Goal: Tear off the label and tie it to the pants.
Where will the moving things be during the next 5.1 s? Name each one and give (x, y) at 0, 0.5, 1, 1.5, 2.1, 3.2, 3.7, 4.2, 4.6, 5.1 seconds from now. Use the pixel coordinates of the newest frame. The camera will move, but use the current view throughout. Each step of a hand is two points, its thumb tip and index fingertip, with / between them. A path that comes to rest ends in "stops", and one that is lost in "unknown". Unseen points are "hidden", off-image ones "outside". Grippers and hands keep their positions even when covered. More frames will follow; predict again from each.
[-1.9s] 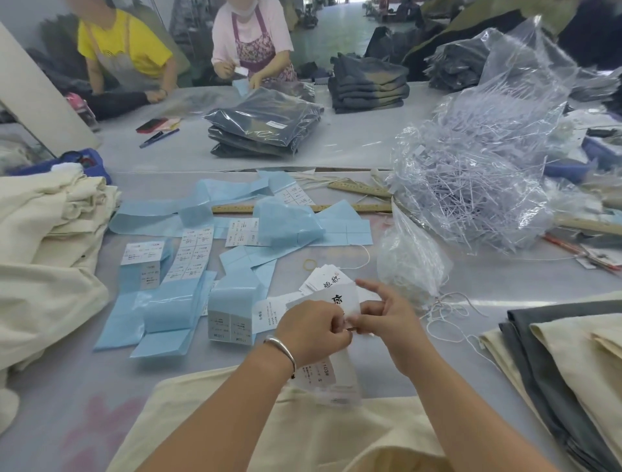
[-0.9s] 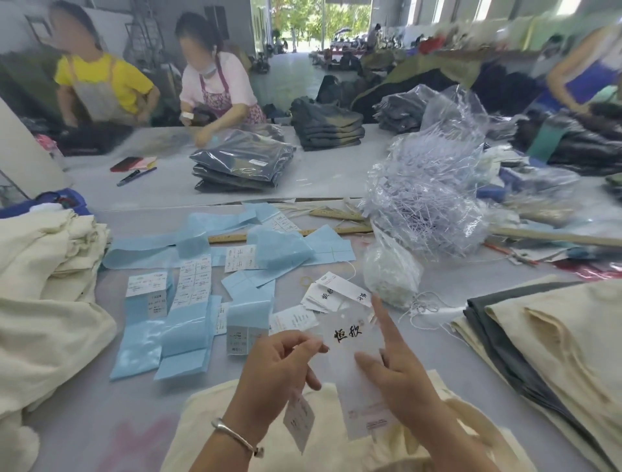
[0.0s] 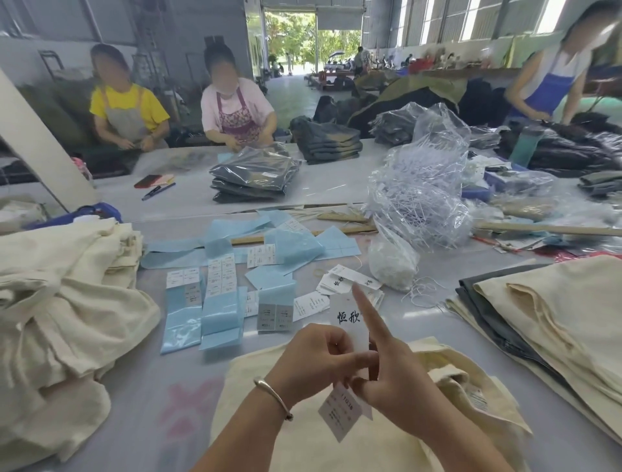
white hang tag with black characters: (352, 350) (366, 357) (356, 374) (350, 358) (354, 349) (345, 358) (349, 375) (367, 377) (379, 352) (328, 354)
small white sticker label: (340, 411) (335, 367) (346, 342) (346, 342) (349, 337) (346, 345) (349, 371) (366, 368) (377, 348) (326, 350)
white tag string: hidden hidden hidden hidden hidden hidden hidden hidden (357, 301) (345, 304)
left hand: (381, 356)/(351, 366) (339, 320)/(343, 327) (348, 351)/(343, 297) (354, 348)/(343, 297) (357, 341)/(353, 291) (352, 359)/(359, 346) (356, 364)/(351, 373) (363, 335)/(370, 355) (391, 355)/(363, 328) (322, 344)/(319, 323)
right hand: (349, 378)/(356, 283) (368, 383)/(360, 310) (366, 394)/(336, 329) (356, 386)/(345, 308) (353, 380)/(351, 301) (354, 349)/(331, 310) (342, 333)/(343, 319) (370, 318)/(365, 313) (389, 317)/(383, 307) (352, 321)/(352, 321)

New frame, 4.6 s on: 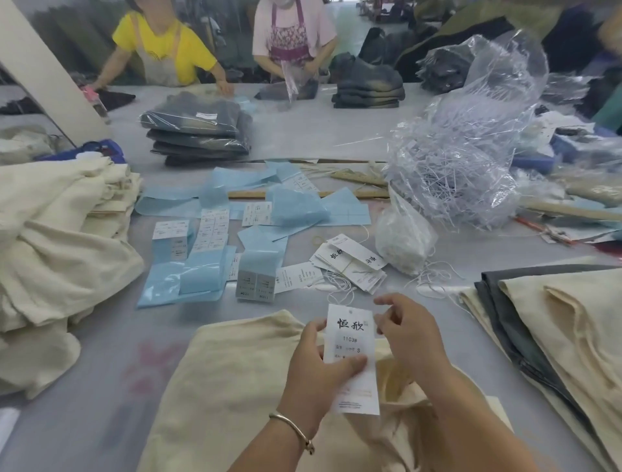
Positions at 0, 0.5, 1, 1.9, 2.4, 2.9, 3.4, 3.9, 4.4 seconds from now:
white hang tag with black characters: (352, 358) (292, 348) (289, 347) (215, 368) (192, 375) (209, 362) (193, 380) (137, 395) hidden
small white sticker label: (350, 352) (290, 343) (287, 342) (216, 363) (192, 368) (209, 357) (193, 371) (137, 388) hidden
white tag string: (342, 288) (336, 283) (348, 307) (277, 337) (313, 287) (224, 305) (212, 311) (128, 342) (151, 377)
left hand: (365, 365)/(339, 325) (288, 334)/(288, 311) (289, 334)/(263, 295) (211, 339)/(224, 341) (187, 349)/(199, 354) (208, 347)/(206, 314) (176, 376)/(179, 325) (125, 339)/(132, 329) (166, 368)/(154, 376)
right hand: (377, 313)/(371, 301) (342, 304)/(343, 303) (349, 305)/(349, 304) (256, 293)/(255, 296) (309, 250)/(311, 250) (229, 306)/(227, 318) (224, 308)/(223, 321) (142, 336)/(146, 343) (168, 375)/(143, 405)

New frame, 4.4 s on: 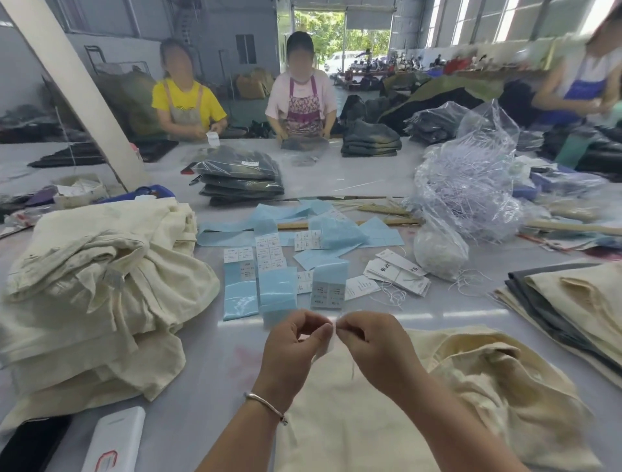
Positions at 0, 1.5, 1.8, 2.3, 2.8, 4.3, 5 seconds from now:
white hang tag with black characters: hidden outside (587, 348) (579, 351) (552, 325) (601, 388) (512, 322)
white tag string: (333, 326) (557, 319) (480, 364) (474, 342) (471, 349) (517, 365) (520, 342)
beige pants: (408, 404) (431, 405) (420, 404) (428, 401) (425, 399) (444, 392) (444, 392)
left hand: (329, 328)/(332, 328) (486, 362)/(490, 360) (485, 354)/(475, 355) (476, 338)/(481, 343) (472, 352)/(481, 338) (517, 347)/(527, 344) (525, 328)/(531, 327)
right hand: (340, 327)/(336, 343) (556, 312)/(555, 312) (502, 366)/(490, 367) (490, 334)/(481, 337) (484, 344)/(468, 337) (517, 365)/(527, 364) (531, 335)/(533, 335)

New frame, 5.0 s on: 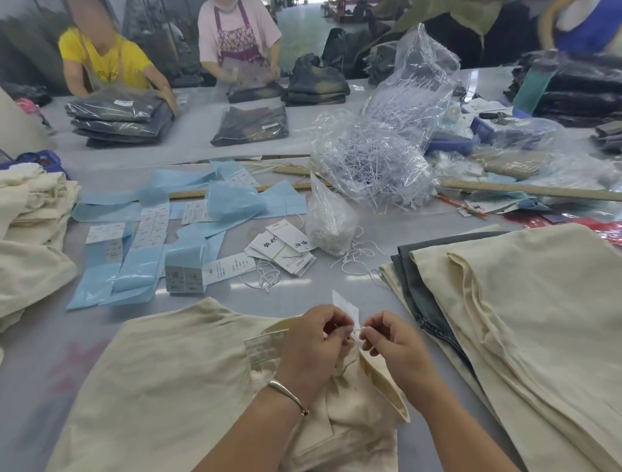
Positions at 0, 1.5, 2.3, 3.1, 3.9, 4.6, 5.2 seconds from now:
white hang tag with black characters: (347, 316) (350, 338) (360, 340) (390, 371) hidden hidden hidden
white tag string: (355, 338) (351, 345) (326, 338) hidden hidden hidden hidden
beige pants: (238, 399) (238, 399) (221, 403) (201, 410) (417, 423) outside (604, 333)
left hand: (347, 327)/(350, 327) (350, 345)/(339, 340) (133, 397)/(119, 361) (122, 400)/(115, 378) (276, 278)/(262, 229) (604, 297)/(598, 269) (234, 347)/(240, 342)
right hand: (364, 332)/(362, 333) (356, 346)/(354, 346) (222, 365)/(257, 312) (292, 387)/(313, 307) (537, 425)/(532, 341) outside (382, 325)/(405, 348)

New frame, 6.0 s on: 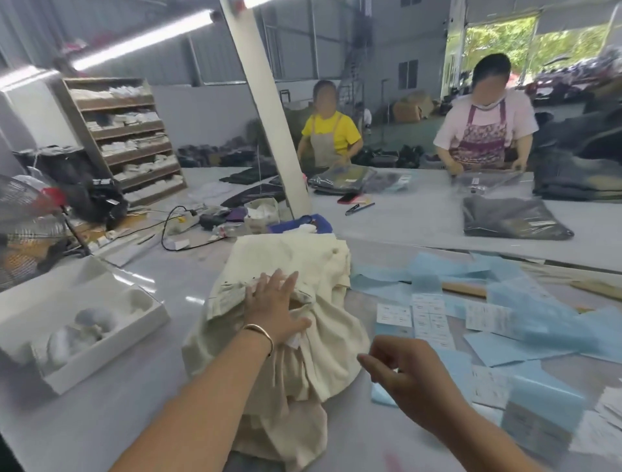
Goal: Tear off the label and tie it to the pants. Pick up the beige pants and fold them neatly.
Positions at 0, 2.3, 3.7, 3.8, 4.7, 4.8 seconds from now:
beige pants: (282, 326) outside hidden hidden hidden hidden
left hand: (309, 317)/(295, 274) (366, 346)/(401, 329) unknown
right hand: (359, 356)/(383, 373) outside unknown

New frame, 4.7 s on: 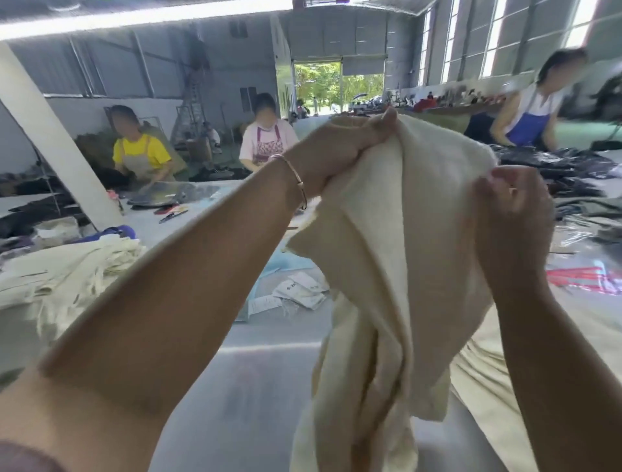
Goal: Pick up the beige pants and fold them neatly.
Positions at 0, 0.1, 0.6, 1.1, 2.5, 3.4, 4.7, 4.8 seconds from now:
beige pants: (398, 282) (392, 254) (259, 380) (245, 393) (228, 383) (237, 375) (230, 355) (230, 355)
left hand: (397, 122)/(388, 150) (347, 97)/(358, 128) (152, 355)/(149, 369) (141, 377)/(131, 376) (275, 360)/(278, 359) (276, 359)/(281, 360) (205, 317)/(209, 311) (211, 311)/(216, 303)
right hand: (487, 178)/(494, 174) (448, 183)/(464, 165) (270, 396)/(280, 396) (298, 375)/(313, 352) (354, 347)/(363, 338) (357, 349)/(350, 357) (243, 306)/(246, 308) (244, 307)/(245, 305)

